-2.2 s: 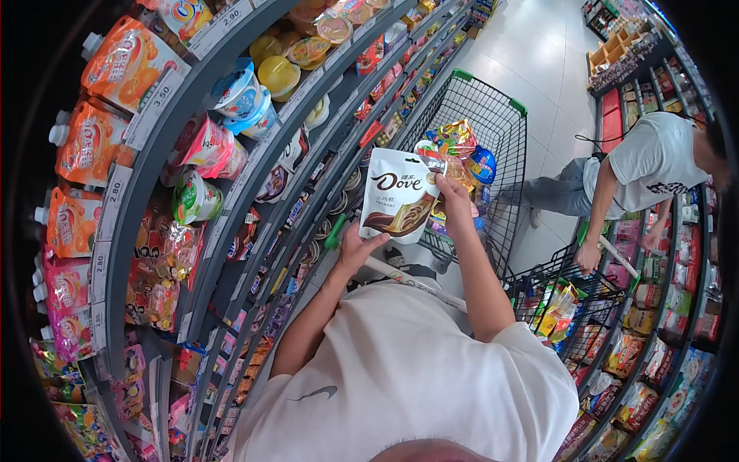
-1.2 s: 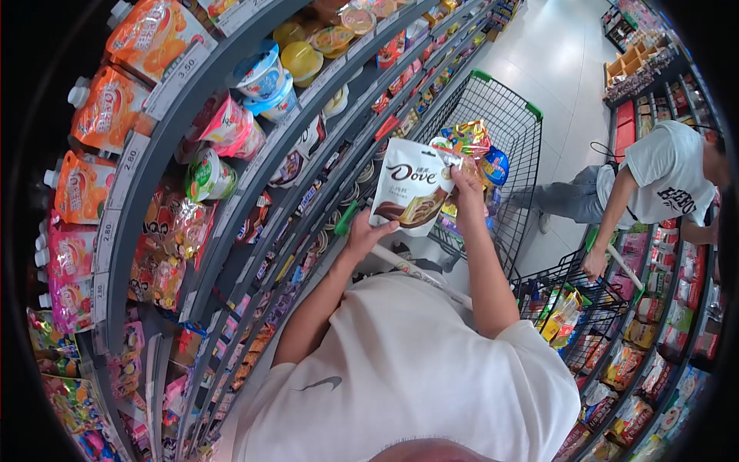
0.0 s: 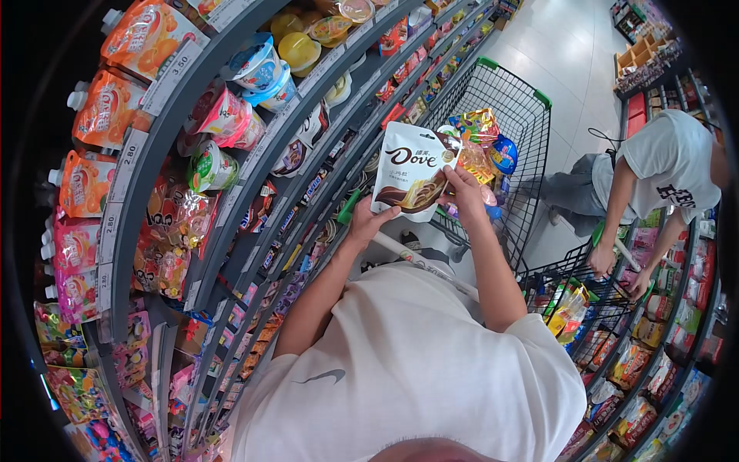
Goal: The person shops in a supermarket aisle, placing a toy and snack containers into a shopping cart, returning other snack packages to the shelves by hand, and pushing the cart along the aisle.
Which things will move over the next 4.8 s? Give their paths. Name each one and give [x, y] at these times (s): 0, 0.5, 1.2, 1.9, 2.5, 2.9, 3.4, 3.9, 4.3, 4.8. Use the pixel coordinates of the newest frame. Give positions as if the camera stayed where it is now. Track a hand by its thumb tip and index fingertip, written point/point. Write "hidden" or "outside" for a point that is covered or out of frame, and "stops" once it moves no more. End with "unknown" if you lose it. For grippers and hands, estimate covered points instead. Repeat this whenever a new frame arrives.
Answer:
white Dove chocolate pouch: [416, 171] [414, 171] [424, 165] [436, 156] [448, 146] [451, 144] [504, 136] [487, 121] [454, 141] [460, 152]
black wire shopping cart with green corners: [485, 164] [485, 164] [485, 164] [485, 164] [485, 164] [488, 156] [487, 149] [500, 145] [485, 144] [486, 143]
left hand: [399, 209]/[395, 197] [397, 210]/[395, 197] [389, 201]/[391, 193] [390, 205]/[388, 191] [402, 224]/[403, 215] [405, 219]/[405, 211] [404, 210]/[405, 203] [402, 205]/[405, 200] [402, 202]/[402, 197] [406, 169]/[422, 174]
right hand: [447, 166]/[437, 171] [449, 166]/[438, 171] [454, 166]/[443, 168] [464, 155]/[454, 158] [476, 148]/[466, 150] [478, 146]/[469, 148] [497, 119]/[479, 122] [469, 102]/[459, 111] [453, 125]/[429, 124] [471, 125]/[458, 121]

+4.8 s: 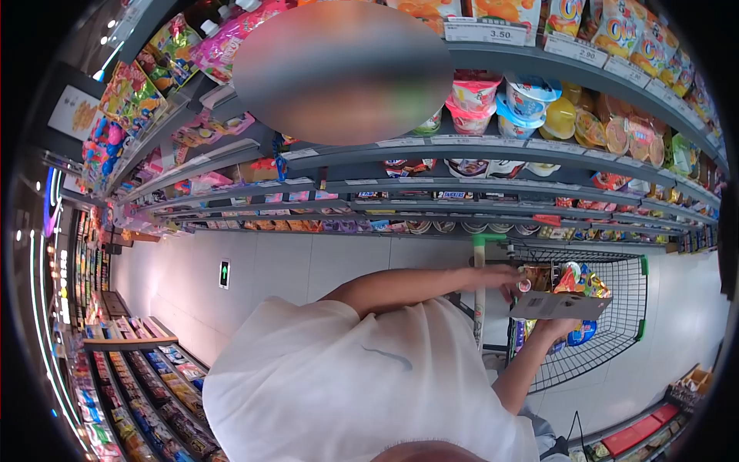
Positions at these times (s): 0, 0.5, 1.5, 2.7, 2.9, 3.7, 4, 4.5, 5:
white Dove chocolate pouch: [559, 306] [541, 276] [539, 268] [533, 279] [534, 276] [529, 267] [530, 259] [561, 245] [580, 220]
left hand: [524, 274]/[525, 288] [514, 273]/[519, 288] [507, 271]/[514, 286] [507, 268]/[511, 285] [506, 268]/[511, 285] [507, 262]/[516, 281] [505, 261]/[512, 281] [506, 261]/[514, 273] [505, 264]/[514, 273]
right hand: [584, 302]/[581, 288] [576, 283]/[569, 283] [584, 264]/[577, 259] [579, 279]/[579, 272] [576, 282]/[572, 270] [561, 278]/[556, 269] [563, 274]/[556, 266] [586, 260]/[584, 253] [604, 240]/[598, 237]

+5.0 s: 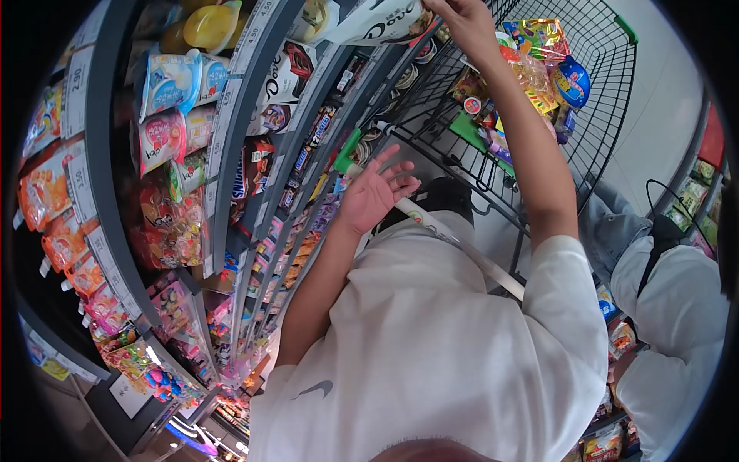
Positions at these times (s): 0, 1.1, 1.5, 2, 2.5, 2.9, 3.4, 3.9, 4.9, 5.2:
white Dove chocolate pouch: [383, 20] outside [327, 5] [326, 8] [329, 5] outside outside stops
left hand: [370, 160]/[397, 147] [377, 155]/[395, 139] [376, 154]/[395, 138] [378, 152]/[397, 135] [378, 151]/[398, 134] [379, 152]/[398, 135] [379, 152]/[399, 137] [379, 151]/[398, 135] [413, 170]/[416, 157] [414, 171]/[417, 159]
right hand: outside/[419, 5] outside outside outside outside outside outside [337, 29]/[315, 16] [474, 107]/[476, 100] [501, 135]/[510, 122]

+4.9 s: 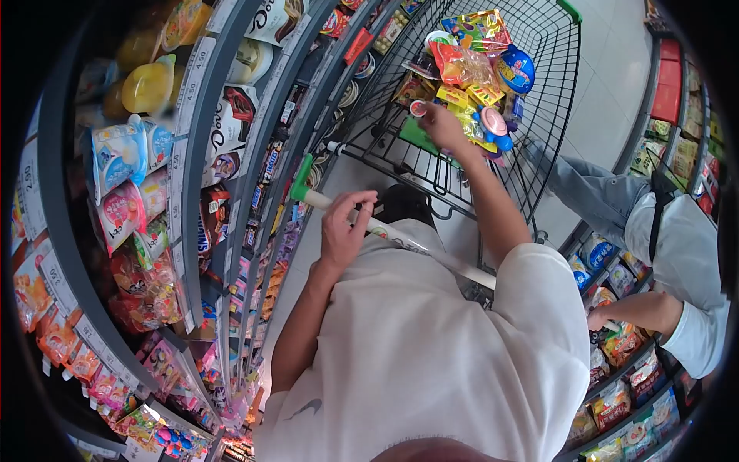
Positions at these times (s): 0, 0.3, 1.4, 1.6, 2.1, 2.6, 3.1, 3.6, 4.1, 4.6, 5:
colorful yellow-edged fruit candy bag: hidden hidden hidden hidden hidden hidden [468, 102] [462, 87] [356, 168] [308, 194] [212, 274]
left hand: [368, 204]/[370, 191] [370, 203]/[371, 191] [373, 207]/[375, 195] [373, 207]/[374, 195] [373, 208]/[375, 197] [370, 207]/[371, 196] [368, 207]/[370, 194] [370, 208]/[371, 198] [386, 219]/[334, 169] [330, 222]/[282, 201] [249, 294]/[244, 271]
right hand: [420, 122]/[421, 114] [450, 143]/[457, 127] [453, 144]/[463, 139] [461, 154]/[467, 148] [443, 142]/[443, 138] [452, 127]/[445, 123] [467, 111]/[460, 107] [463, 98]/[454, 91] [359, 158]/[345, 131] [315, 195]/[300, 171] [345, 215]/[334, 196]

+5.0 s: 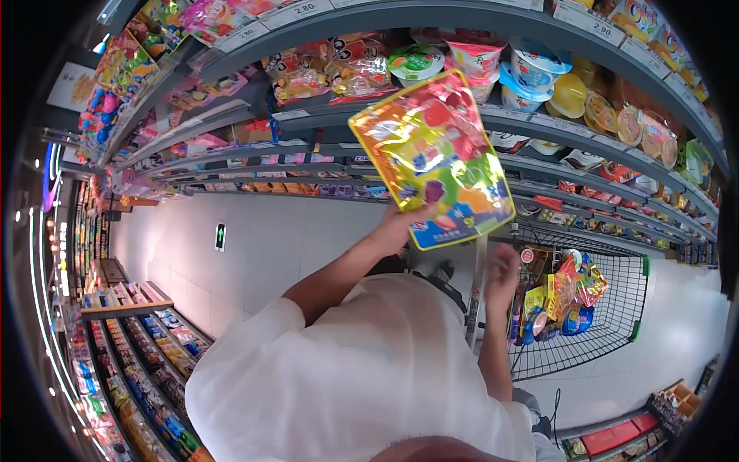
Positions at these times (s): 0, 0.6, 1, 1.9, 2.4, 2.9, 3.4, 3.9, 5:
colorful yellow-edged fruit candy bag: [433, 159] [386, 149] [333, 143] [99, 122] [95, 82] [124, 51] [127, 55] [128, 58] [145, 62]
black wire shopping cart with green corners: [566, 303] [562, 302] [562, 307] [563, 302] [565, 299] [563, 295] [561, 296] [560, 300] [542, 307]
left hand: [434, 205]/[440, 191] [361, 182]/[373, 168] [299, 173]/[318, 160] [103, 128]/[108, 115] [99, 83]/[105, 70] [128, 58]/[133, 49] [121, 58]/[130, 50] [124, 58]/[132, 51] [141, 124]/[133, 127]
right hand: [490, 259]/[501, 247] [472, 265]/[492, 241] [471, 269]/[487, 246] [465, 269]/[481, 247] [461, 271]/[479, 248] [460, 269]/[477, 247] [462, 272]/[478, 247] [459, 271]/[475, 246] [455, 266]/[472, 257]

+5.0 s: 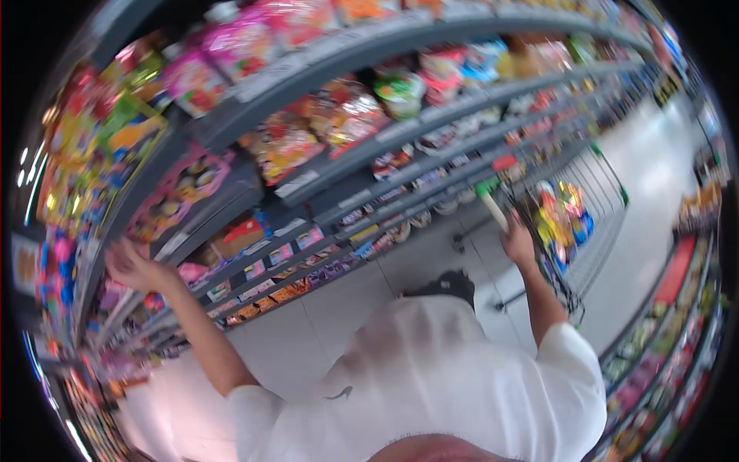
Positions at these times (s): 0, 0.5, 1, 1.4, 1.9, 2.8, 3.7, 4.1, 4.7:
black wire shopping cart with green corners: [562, 225] [562, 226] [556, 230] [547, 236] [542, 240] [559, 229] [576, 216] [578, 212] [577, 210]
left hand: [125, 239]/[112, 249] [376, 282]/[374, 278] [403, 277]/[403, 270] [442, 257]/[435, 234] [456, 288]/[464, 251] [472, 263]/[479, 232] [502, 248]/[505, 224] stops
right hand: [502, 232]/[508, 216] [494, 240]/[500, 231] [474, 249]/[482, 237] [460, 263]/[466, 244] [487, 263]/[487, 253] [515, 253]/[514, 250] [532, 269]/[535, 263] [538, 259]/[538, 260] [531, 242]/[533, 235]

